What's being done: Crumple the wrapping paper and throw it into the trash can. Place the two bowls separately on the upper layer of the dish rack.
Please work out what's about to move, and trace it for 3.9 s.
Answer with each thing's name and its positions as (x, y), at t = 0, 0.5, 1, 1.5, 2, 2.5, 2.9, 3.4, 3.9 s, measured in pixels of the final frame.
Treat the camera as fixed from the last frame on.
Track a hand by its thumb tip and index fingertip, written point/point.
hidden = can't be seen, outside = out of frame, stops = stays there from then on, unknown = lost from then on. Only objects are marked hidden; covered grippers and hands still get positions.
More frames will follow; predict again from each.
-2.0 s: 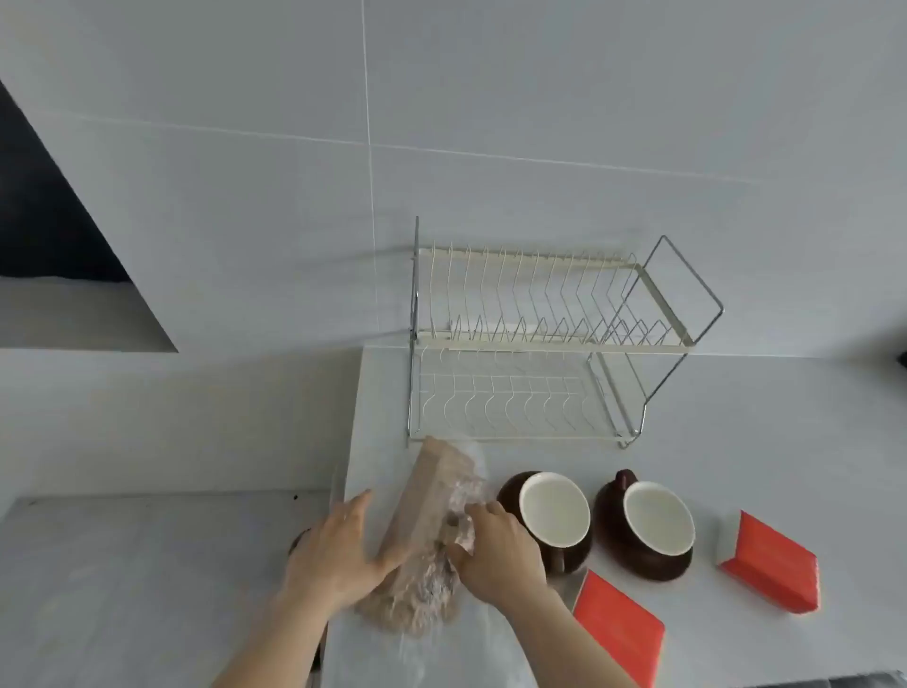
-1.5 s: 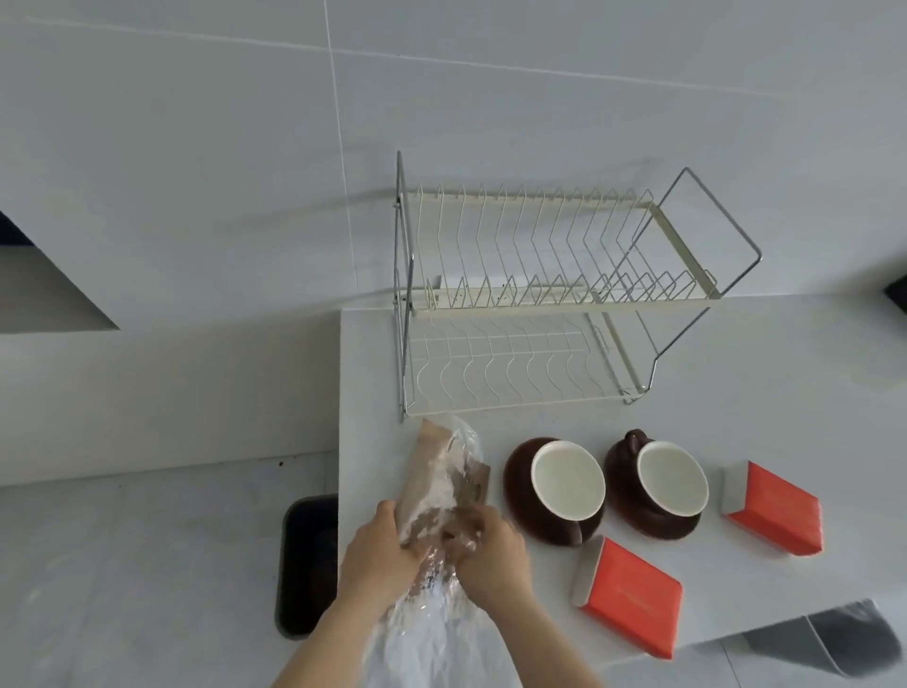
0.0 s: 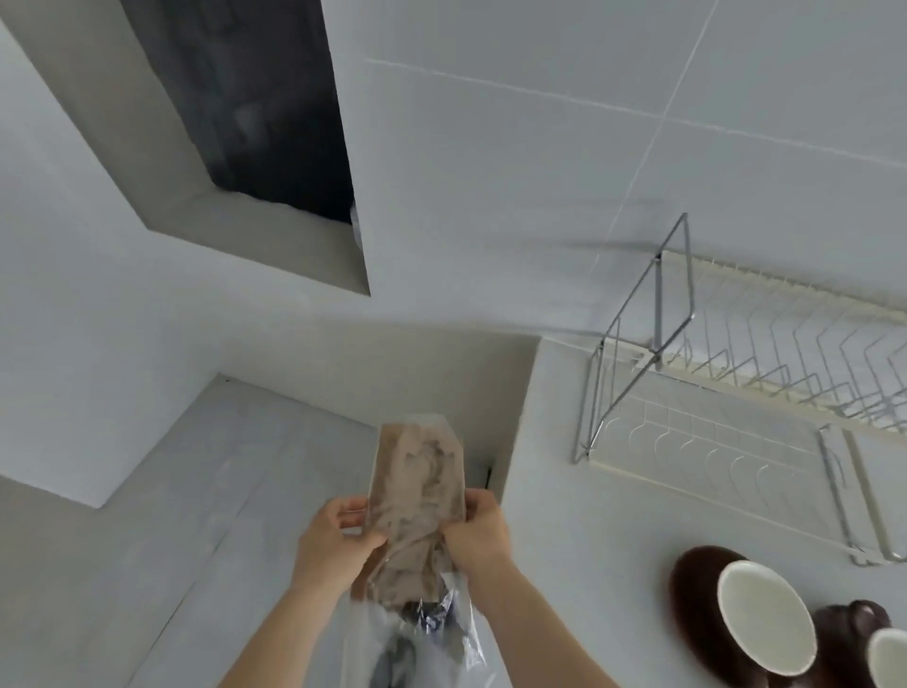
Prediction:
brown paper and clear plastic wrapping: (417, 532) (404, 598) (428, 621) (429, 569) (429, 569) (429, 569) (429, 569) hidden hidden
left hand: (389, 538)/(373, 509) (372, 552)/(361, 541) (396, 574)/(394, 573) (408, 542)/(408, 540) (393, 532)/(390, 514) (378, 478)/(379, 450) (418, 453)/(417, 421) (556, 453)/(555, 409) (708, 547)/(687, 489)
right hand: (440, 514)/(448, 498) (414, 549)/(428, 542) (428, 570)/(429, 568) (435, 536)/(448, 517) (420, 533)/(436, 510) (412, 484)/(431, 448) (475, 459)/(494, 418) (620, 497)/(654, 449) (804, 593)/(824, 549)

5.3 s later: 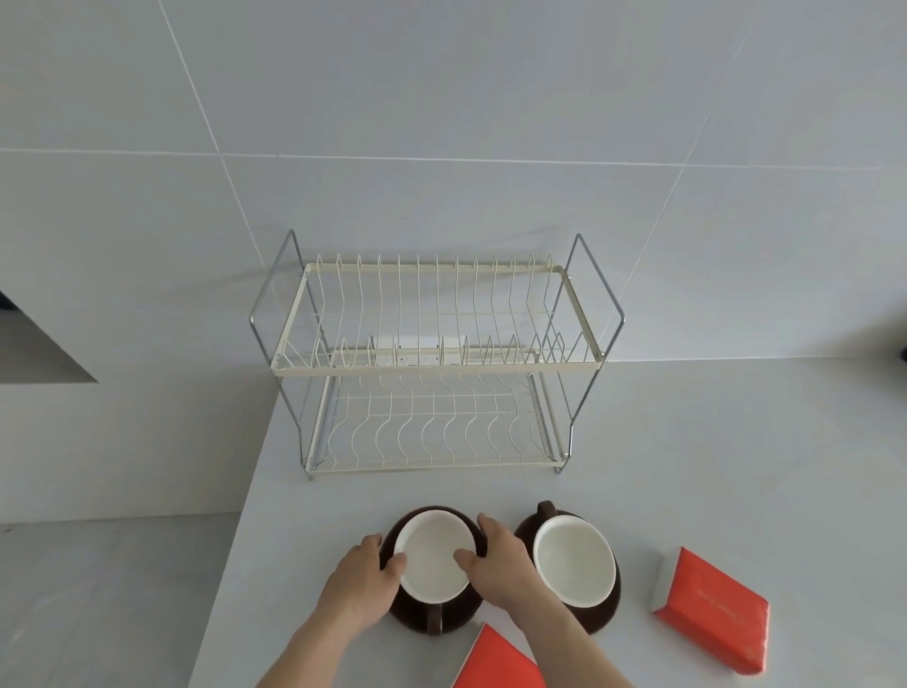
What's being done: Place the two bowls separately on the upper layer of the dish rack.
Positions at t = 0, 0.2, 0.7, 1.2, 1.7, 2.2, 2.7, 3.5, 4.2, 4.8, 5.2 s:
brown and white cup with saucer: (434, 563) (434, 562) (429, 548) (417, 467) (397, 411) (386, 383) (384, 369) stops
left hand: (400, 552)/(382, 538) (399, 553)/(392, 561) (395, 538)/(389, 557) (383, 456)/(383, 469) (361, 401)/(359, 419) (360, 370)/(354, 392) (356, 359)/(341, 370) (354, 360)/(341, 346) (355, 360)/(345, 325) (370, 374)/(356, 335) (407, 434)/(389, 387)
right hand: (463, 550)/(479, 520) (466, 552)/(484, 561) (465, 537)/(480, 554) (454, 458)/(474, 473) (430, 402)/(442, 413) (411, 375)/(424, 387) (406, 359)/(418, 381) (407, 356)/(436, 359) (405, 349)/(439, 324) (416, 374)/(447, 347) (451, 434)/(482, 398)

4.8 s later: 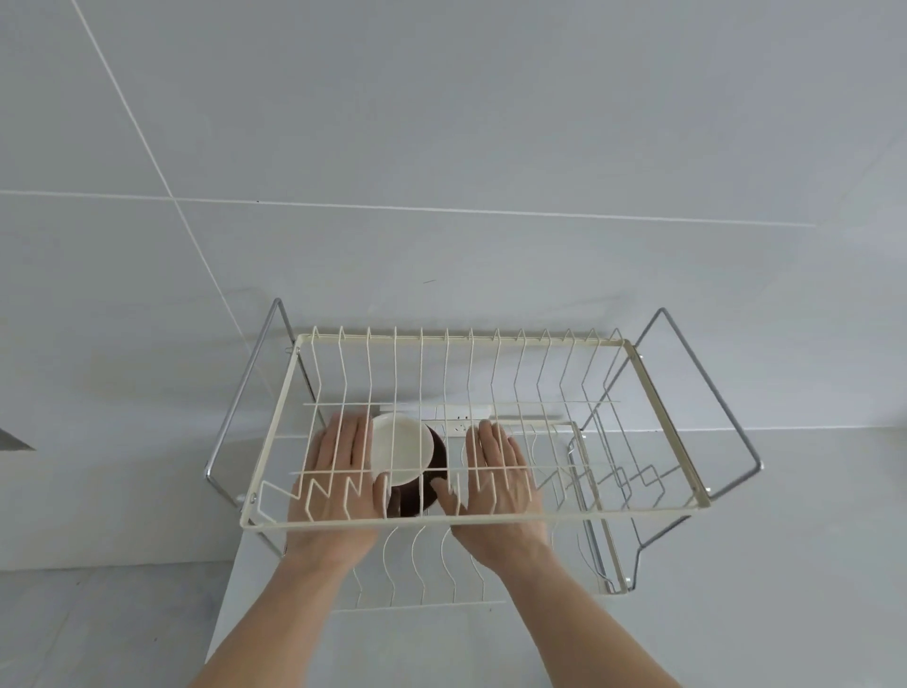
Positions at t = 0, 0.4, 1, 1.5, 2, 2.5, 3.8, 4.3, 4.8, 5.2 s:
brown and white cup with saucer: outside outside outside outside outside outside (531, 466) (528, 452) stops
left hand: (377, 475)/(360, 421) (428, 572)/(403, 502) outside/(547, 607) outside/(552, 679) outside (542, 658)/(526, 640) (504, 454)/(478, 458) (497, 447)/(482, 451) (489, 460)/(468, 424) (493, 457)/(476, 404)
right hand: (439, 478)/(476, 434) (489, 580)/(526, 517) outside/(697, 638) outside outside (629, 661)/outside (560, 451)/(556, 477) (560, 444)/(564, 470) (556, 447)/(570, 441) (553, 458)/(570, 413)

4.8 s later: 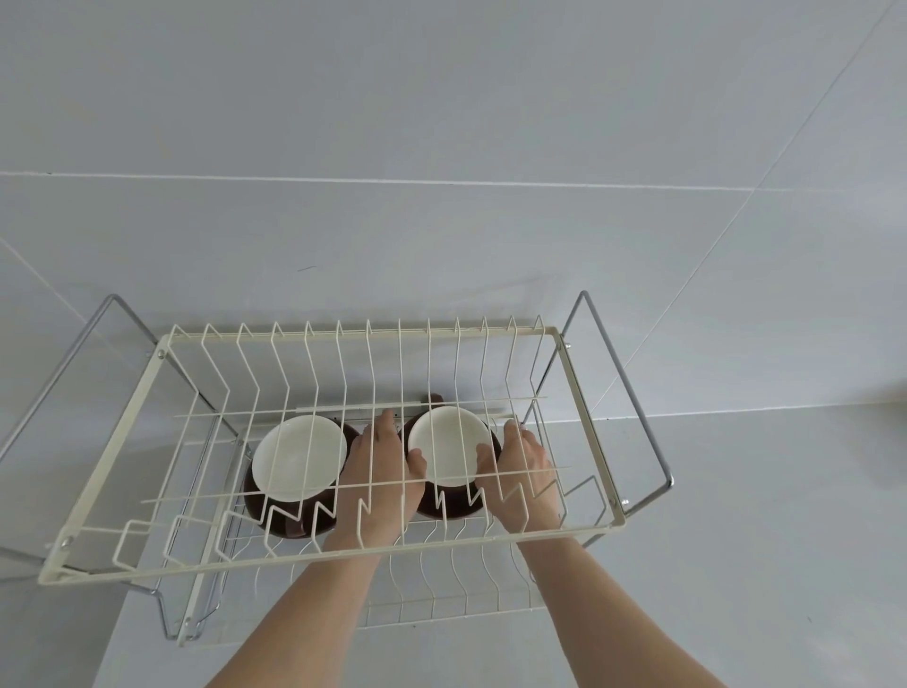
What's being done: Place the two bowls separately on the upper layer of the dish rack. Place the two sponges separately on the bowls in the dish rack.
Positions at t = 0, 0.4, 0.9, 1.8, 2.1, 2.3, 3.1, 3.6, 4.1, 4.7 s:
red and white sponge: outside outside outside outside outside outside outside outside (441, 426) (277, 342)
red and white sponge: outside outside outside outside outside outside outside outside (859, 538) (495, 374)
left hand: (410, 464)/(388, 424) (411, 461)/(395, 402) (422, 453)/(399, 406) (434, 677)/(400, 574) outside/(464, 678) outside outside outside outside/(438, 441) (189, 471)/(183, 299)
right hand: (485, 445)/(503, 438) (482, 458)/(501, 408) (476, 454)/(502, 410) (492, 667)/(524, 585) outside/(601, 658) outside outside outside (826, 613)/(898, 431) (493, 444)/(504, 273)

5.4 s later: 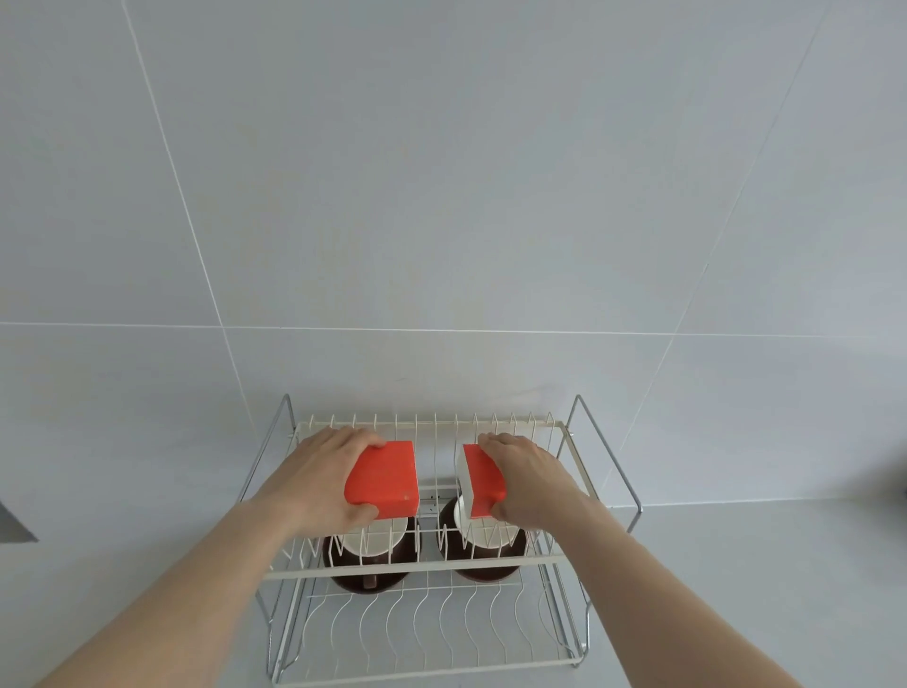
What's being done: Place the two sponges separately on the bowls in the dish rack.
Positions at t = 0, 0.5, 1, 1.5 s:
left hand: (380, 509)/(385, 437) (379, 500)/(391, 449) (374, 499)/(390, 452) (391, 486)/(387, 433)
right hand: (493, 506)/(483, 438) (492, 501)/(495, 458) (489, 502)/(492, 454) (484, 487)/(500, 442)

